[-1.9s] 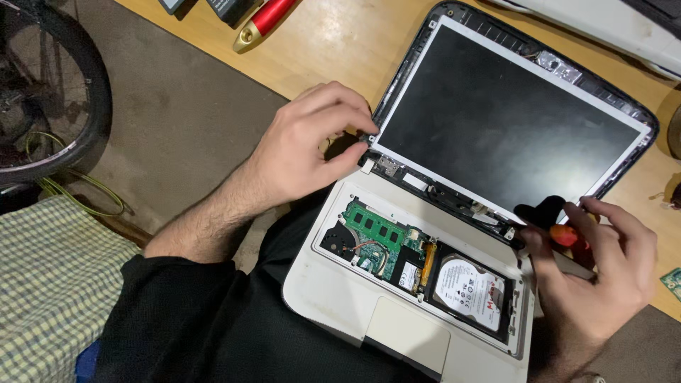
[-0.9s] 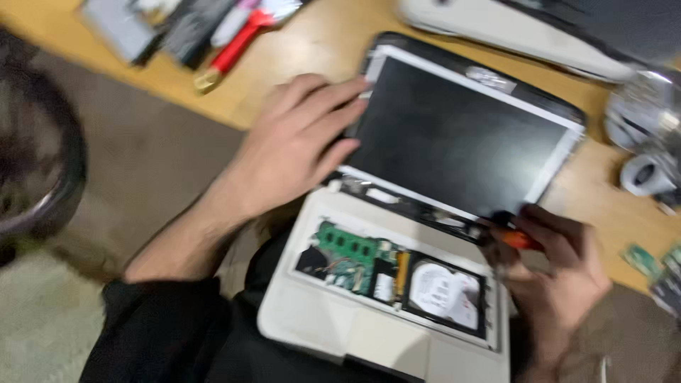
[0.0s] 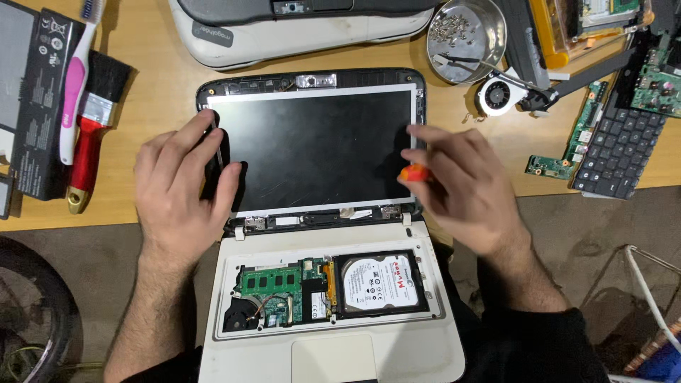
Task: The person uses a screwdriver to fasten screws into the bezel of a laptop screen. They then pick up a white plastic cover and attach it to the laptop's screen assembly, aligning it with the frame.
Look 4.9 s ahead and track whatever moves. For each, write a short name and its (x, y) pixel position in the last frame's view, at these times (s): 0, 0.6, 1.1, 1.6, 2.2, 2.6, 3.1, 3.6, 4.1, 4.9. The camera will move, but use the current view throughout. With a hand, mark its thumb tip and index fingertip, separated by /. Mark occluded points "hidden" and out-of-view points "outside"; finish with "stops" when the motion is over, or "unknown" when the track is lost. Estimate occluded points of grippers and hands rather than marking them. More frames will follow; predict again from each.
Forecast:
red and orange screwdriver: (414, 173) (423, 165) (430, 159) (427, 162) (493, 146) (541, 65) (525, 57) (522, 59) (547, 54) (555, 50)
left hand: (236, 158)/(220, 135) (217, 159)/(221, 128) (234, 207)/(218, 119) (237, 216)/(216, 112) (243, 215)/(225, 114) (243, 215)/(224, 112) (247, 218)/(225, 114) (247, 213)/(227, 117) (327, 204)/(342, 134) (399, 172)/(405, 106)
right hand: (406, 176)/(408, 156) (416, 174)/(415, 144) (418, 198)/(436, 153) (416, 211)/(434, 150) (477, 148)/(461, 140) (521, 59)/(547, 32) (502, 47)/(533, 39) (503, 48)/(532, 43) (530, 43)/(559, 36) (542, 34)/(571, 31)

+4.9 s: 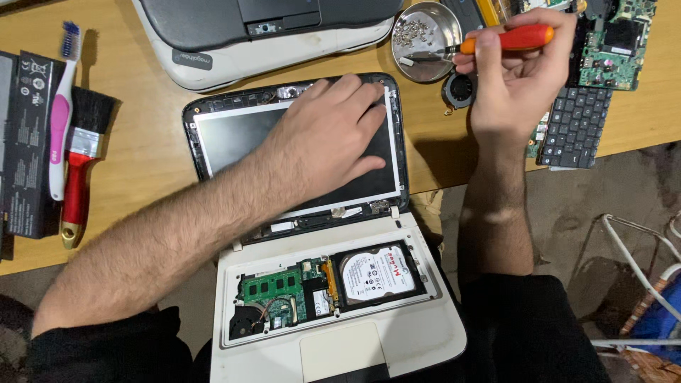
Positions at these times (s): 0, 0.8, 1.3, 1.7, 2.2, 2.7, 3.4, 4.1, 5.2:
red and orange screwdriver: (502, 41) (512, 41) (513, 39) (510, 44) (506, 52) (477, 50) (446, 56) (440, 62) (419, 74)
tiny silver screw: hidden hidden hidden (426, 59) (427, 63) (409, 58) (392, 92) stops
left hand: (381, 168)/(378, 106) (424, 51)/(414, 49) (429, 74)/(427, 58) (418, 61)/(422, 64) (417, 67)/(423, 63) (377, 131)/(375, 93) (384, 160)/(385, 105) (388, 167)/(382, 107) (391, 165)/(376, 106)
right hand: (489, 29)/(513, 24) (496, 28)/(526, 25) (500, 25)/(524, 20) (495, 32)/(523, 23) (486, 40)/(519, 29) (450, 56)/(487, 23) (423, 59)/(452, 30) (416, 62)/(442, 35) (399, 82)/(422, 49)

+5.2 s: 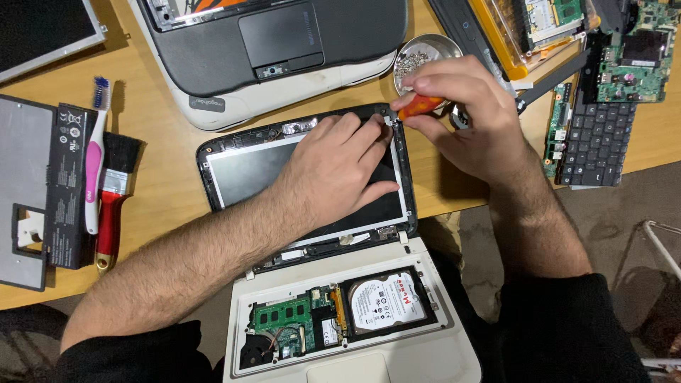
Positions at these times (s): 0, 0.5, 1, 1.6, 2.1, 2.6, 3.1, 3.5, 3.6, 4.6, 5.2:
red and orange screwdriver: (418, 106) (424, 101) (423, 103) (422, 107) (418, 103) (425, 102) (430, 103) (429, 101) (419, 101) (421, 112) (527, 45)
right hand: (400, 112)/(418, 85) (398, 118)/(441, 87) (416, 106)/(441, 84) (400, 113)/(445, 95) (412, 103)/(433, 86) (404, 105)/(451, 86) (406, 109)/(450, 92) (407, 105)/(449, 87) (421, 96)/(429, 82) (397, 126)/(441, 105) (513, 40)/(585, 21)

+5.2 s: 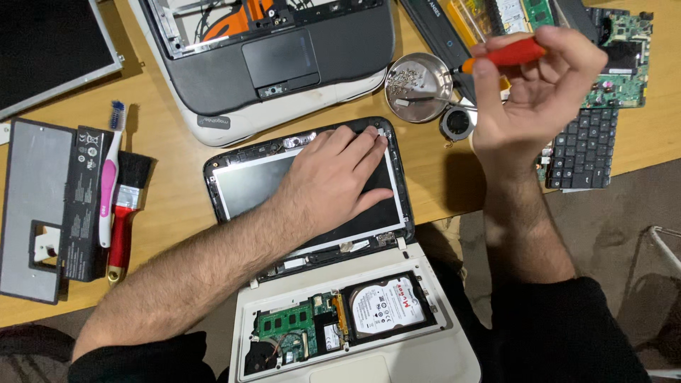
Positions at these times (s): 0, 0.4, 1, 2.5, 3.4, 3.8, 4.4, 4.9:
red and orange screwdriver: (496, 59) (468, 61) (464, 68) (465, 66) (259, 172) (260, 175) (252, 195) (243, 210)
open white laptop with exposed parts: (328, 262) (326, 263) (326, 262) (326, 262) (296, 287) stops
tiny silver screw: hidden hidden hidden (405, 100) (247, 228) (242, 230) (231, 236) (218, 252)
left hand: (393, 196)/(381, 138) (394, 205)/(384, 135) (394, 206)/(385, 136) (385, 197)/(380, 137) (254, 237)/(225, 227) (245, 232)/(232, 230) (243, 231)/(231, 234) (214, 244)/(201, 241)
right hand: (485, 55)/(541, 37) (459, 66)/(508, 34) (450, 71)/(498, 48) (463, 70)/(514, 37) (261, 169)/(262, 127) (261, 173)/(263, 132) (256, 191)/(259, 163) (251, 207)/(249, 183)

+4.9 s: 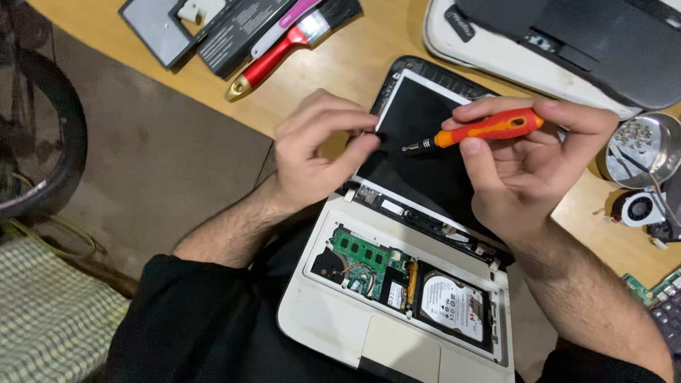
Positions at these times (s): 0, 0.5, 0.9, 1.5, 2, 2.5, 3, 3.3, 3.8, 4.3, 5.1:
red and orange screwdriver: (477, 131) (373, 149) (394, 131) (398, 137) (389, 145) (389, 144) (390, 150) (380, 164) (359, 180) (353, 176) (358, 171)
tiny silver screw: (404, 149) (330, 184) (347, 171) (351, 168) (348, 171) (348, 169) (350, 170) (349, 170) hidden hidden hidden
left hand: (376, 135)/(371, 122) (334, 177)/(333, 176) (364, 181)/(366, 177) (370, 179)/(377, 184) (370, 182)/(379, 183) (371, 182)/(378, 183) (369, 182)/(379, 183) stops
right hand: (473, 133)/(540, 114) (371, 157)/(400, 129) (387, 139)/(424, 105) (391, 142)/(432, 113) (381, 151)/(418, 122) (381, 149)/(417, 122) (383, 156)/(416, 134) (380, 175)/(396, 152) (366, 176)/(361, 177) (355, 189)/(353, 178) (362, 174)/(346, 180)

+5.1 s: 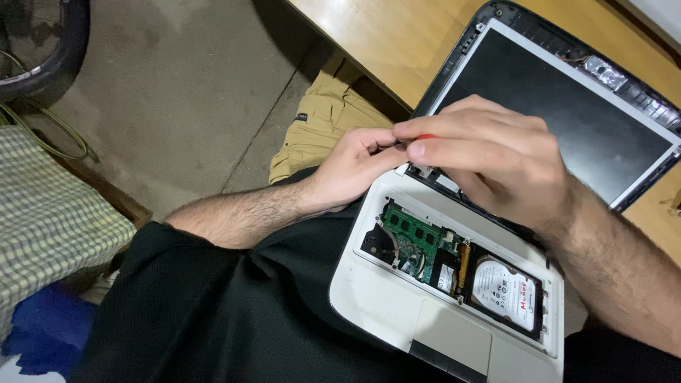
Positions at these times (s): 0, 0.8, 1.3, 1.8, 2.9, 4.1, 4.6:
red and orange screwdriver: (425, 138) (409, 145) (418, 144) (423, 151) (422, 153) (435, 140) (431, 143)
open white laptop with exposed parts: (476, 213) (475, 215) (478, 213) (486, 215) (484, 218) (479, 213) (491, 217)
left hand: (414, 152)/(426, 153) (418, 152)/(431, 151) (415, 149)/(425, 156) (419, 149)/(414, 164) (417, 150)/(406, 168) (412, 152)/(426, 151) (415, 152)/(425, 157)
right hand: (427, 142)/(412, 149) (414, 151)/(418, 147) (416, 143)/(428, 129) (418, 151)/(435, 147) (411, 154)/(432, 148) (412, 148)/(457, 133) (419, 153)/(443, 138)

